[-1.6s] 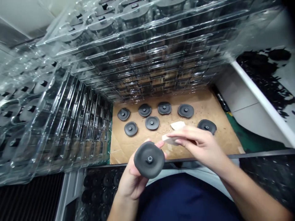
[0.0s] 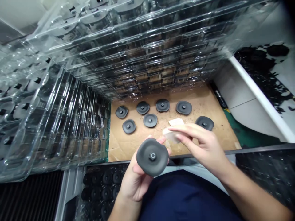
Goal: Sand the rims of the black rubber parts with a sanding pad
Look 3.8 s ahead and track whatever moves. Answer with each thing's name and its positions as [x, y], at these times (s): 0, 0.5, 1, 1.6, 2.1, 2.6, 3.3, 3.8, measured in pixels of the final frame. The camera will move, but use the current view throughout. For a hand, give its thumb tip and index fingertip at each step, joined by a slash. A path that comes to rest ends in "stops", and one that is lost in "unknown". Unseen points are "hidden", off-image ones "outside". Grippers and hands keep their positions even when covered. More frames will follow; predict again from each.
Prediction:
black rubber part: [153, 157] [159, 159] [158, 161] [160, 156] [160, 159] [170, 186] [169, 176] [160, 163]
white wedge-shaped sanding pad: [171, 135] [180, 138] [167, 155] [172, 146] [161, 167] [160, 163] [182, 143] [149, 146]
left hand: [140, 168]/[151, 139] [153, 167]/[158, 139] [158, 174]/[156, 139] [161, 156]/[156, 135] [162, 162]/[159, 137] [167, 166]/[184, 178] [164, 177]/[177, 158] [157, 167]/[159, 144]
right hand: [178, 136]/[168, 130] [181, 141]/[170, 133] [176, 169]/[161, 155] [183, 154]/[171, 138] [173, 175]/[156, 172] [163, 177]/[149, 184] [182, 149]/[169, 143] [165, 150]/[150, 151]

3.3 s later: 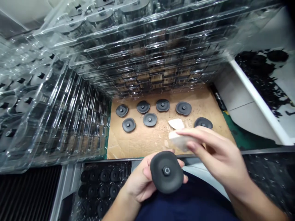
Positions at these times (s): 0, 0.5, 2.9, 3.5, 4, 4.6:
black rubber part: [166, 172] [158, 160] hidden [131, 167] [148, 162] [152, 180]
white wedge-shaped sanding pad: [180, 141] [148, 142] [150, 140] [151, 139] stops
left hand: [162, 172]/[175, 155] [156, 164]/[158, 142] unknown
right hand: [180, 147]/[167, 141] [164, 146]/[148, 147] [160, 138]/[146, 143] [160, 139]/[152, 139] [168, 153]/[160, 149] [160, 191]/[155, 188]

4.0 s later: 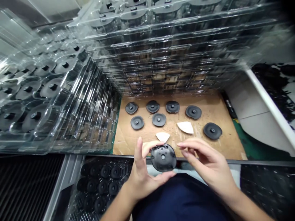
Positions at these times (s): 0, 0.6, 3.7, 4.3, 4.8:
black rubber part: [163, 158] [168, 176] hidden hidden hidden
black rubber part: hidden hidden hidden [203, 148] [146, 148]
left hand: [169, 171]/[138, 137] [180, 203]/[158, 136] unknown
right hand: [181, 152]/[174, 147] [178, 187]/[174, 183] unknown

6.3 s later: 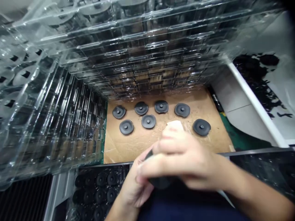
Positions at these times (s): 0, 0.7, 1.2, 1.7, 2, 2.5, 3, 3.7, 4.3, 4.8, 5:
black rubber part: [158, 172] [166, 157] [168, 153] [154, 146] [151, 146] [156, 154] [149, 158] [157, 162] [153, 150] [154, 146] [155, 150]
white wedge-shaped sanding pad: hidden hidden [174, 161] [176, 146] [177, 140] [163, 154] [181, 138] [171, 181] [164, 172] [178, 140] [164, 165]
left hand: [158, 161]/[161, 140] [152, 160]/[160, 137] [170, 166]/[153, 139] [146, 151]/[146, 135] [142, 148]/[145, 136] [150, 157]/[147, 139] [143, 163]/[142, 142] [150, 173]/[144, 146] [148, 154]/[145, 137] [149, 148]/[147, 133] [159, 154]/[153, 135]
right hand: [158, 164]/[140, 173] [179, 155]/[171, 150] [194, 168]/[178, 166] [176, 149]/[171, 140] [177, 143]/[172, 135] [179, 151]/[168, 146] [180, 136]/[175, 133] [175, 161]/[167, 163] [167, 154]/[161, 156] [177, 142]/[170, 137] [166, 162]/[152, 161]

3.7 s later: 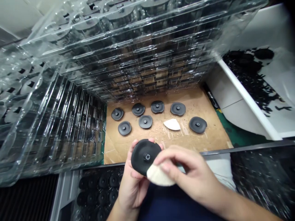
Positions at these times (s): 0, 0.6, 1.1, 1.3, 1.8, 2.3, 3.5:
black rubber part: [146, 157] [146, 148] [148, 144] [149, 148] [150, 151] [144, 146] [150, 154]
white wedge-shaped sanding pad: [159, 175] [155, 168] [171, 138] [153, 160] [181, 150] [178, 174] [160, 169]
left hand: [139, 167]/[135, 143] [140, 151]/[138, 136] [142, 146]/[143, 132] [152, 151]/[147, 134] [143, 155]/[145, 134] [140, 145]/[135, 134] [144, 151]/[144, 136]
right hand: [163, 156]/[157, 158] [158, 151]/[153, 153] [169, 139]/[163, 135] [154, 157]/[143, 157] [179, 148]/[170, 145] [176, 167]/[171, 172] [162, 168]/[154, 173]

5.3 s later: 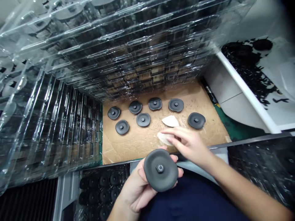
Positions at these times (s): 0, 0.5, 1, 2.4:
black rubber part: [160, 170] [156, 171] [152, 173] [151, 167]
white wedge-shaped sanding pad: [165, 138] hidden hidden [145, 154]
right hand: [167, 138]/[159, 135] [163, 161]/[145, 165] [158, 151]/[141, 153] [162, 151]/[145, 158]

